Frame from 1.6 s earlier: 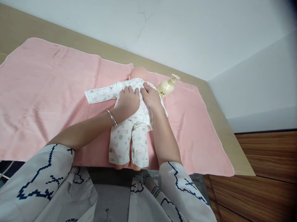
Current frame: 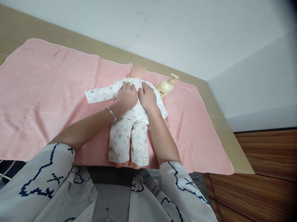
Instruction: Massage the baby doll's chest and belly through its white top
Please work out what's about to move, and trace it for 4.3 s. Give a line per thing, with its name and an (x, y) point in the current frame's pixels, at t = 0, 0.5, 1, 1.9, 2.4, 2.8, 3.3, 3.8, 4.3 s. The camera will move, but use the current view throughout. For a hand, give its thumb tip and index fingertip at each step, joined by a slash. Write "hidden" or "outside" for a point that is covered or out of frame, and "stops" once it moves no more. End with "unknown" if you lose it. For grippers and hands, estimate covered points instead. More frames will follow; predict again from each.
left hand: (137, 91)/(134, 85) (134, 88)/(135, 82) (137, 92)/(136, 92) (134, 91)/(137, 86) (133, 89)/(135, 83) (133, 89)/(134, 83) (134, 88)/(135, 84) (134, 89)/(136, 85) (132, 90)/(134, 84)
right hand: (141, 88)/(140, 85) (138, 90)/(138, 93) (142, 88)/(139, 87) (140, 90)/(139, 85) (137, 89)/(140, 83) (140, 86)/(137, 79) (139, 90)/(136, 83) (140, 89)/(137, 81) (157, 80)/(155, 69)

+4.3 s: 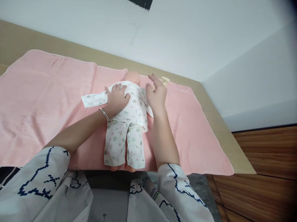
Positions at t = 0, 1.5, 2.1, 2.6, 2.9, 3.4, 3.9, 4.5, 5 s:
left hand: (126, 94)/(128, 88) (144, 72)/(149, 78) (132, 75)/(137, 77) (124, 59)/(149, 63) (174, 102)/(188, 77) (162, 88)/(163, 58) (173, 107)/(173, 81) (173, 118)/(177, 93) (155, 92)/(151, 79)
right hand: (148, 84)/(146, 74) (158, 87)/(157, 81) (146, 85)/(146, 80) (120, 107)/(122, 72) (189, 104)/(180, 54) (177, 101)/(148, 71) (179, 96)/(153, 69) (181, 89)/(161, 64) (168, 87)/(151, 81)

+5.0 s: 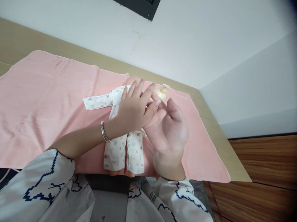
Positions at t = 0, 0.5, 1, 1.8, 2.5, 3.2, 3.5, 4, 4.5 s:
left hand: (159, 99)/(155, 86) (123, 87)/(127, 91) (124, 90)/(127, 93) (124, 93)/(128, 93) (131, 97)/(133, 97) (130, 97)/(130, 95) (132, 99)/(133, 95) (130, 96)/(131, 91) (129, 96)/(129, 94)
right hand: (172, 96)/(156, 89) (132, 99)/(129, 91) (130, 100)/(131, 94) (134, 96)/(134, 91) (138, 95)/(135, 95) (140, 96)/(137, 93) (138, 97)/(137, 92) (134, 99)/(132, 91) (134, 98)/(132, 94)

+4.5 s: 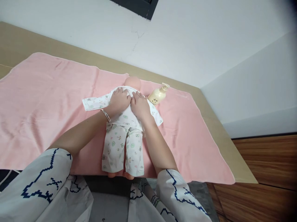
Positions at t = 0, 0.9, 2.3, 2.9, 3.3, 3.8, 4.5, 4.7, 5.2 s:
left hand: (128, 96)/(128, 94) (130, 95)/(130, 94) (130, 99)/(130, 101) (129, 101)/(131, 101) (128, 95)/(129, 92) (128, 96)/(130, 92) (131, 101)/(131, 97) (128, 95)/(128, 95) (128, 96)/(129, 93)

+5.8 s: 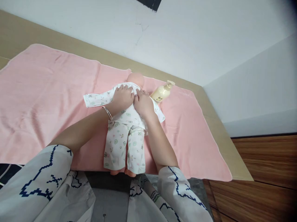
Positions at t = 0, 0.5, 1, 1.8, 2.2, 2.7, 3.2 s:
left hand: (131, 93)/(133, 92) (131, 91)/(133, 89) (129, 91)/(131, 88) (146, 93)/(144, 87) (156, 64)/(163, 73) (150, 76)/(154, 81) (131, 64)/(140, 64)
right hand: (136, 95)/(134, 91) (141, 90)/(142, 82) (137, 92)/(135, 85) (164, 85)/(169, 70) (168, 89)/(167, 80) (167, 90)/(167, 80) (165, 90)/(165, 84)

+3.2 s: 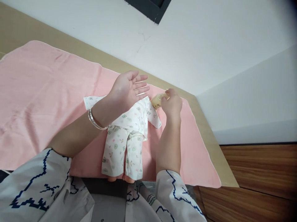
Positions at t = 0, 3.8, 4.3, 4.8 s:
left hand: (137, 72)/(145, 73) (189, 173)/(186, 120) unknown

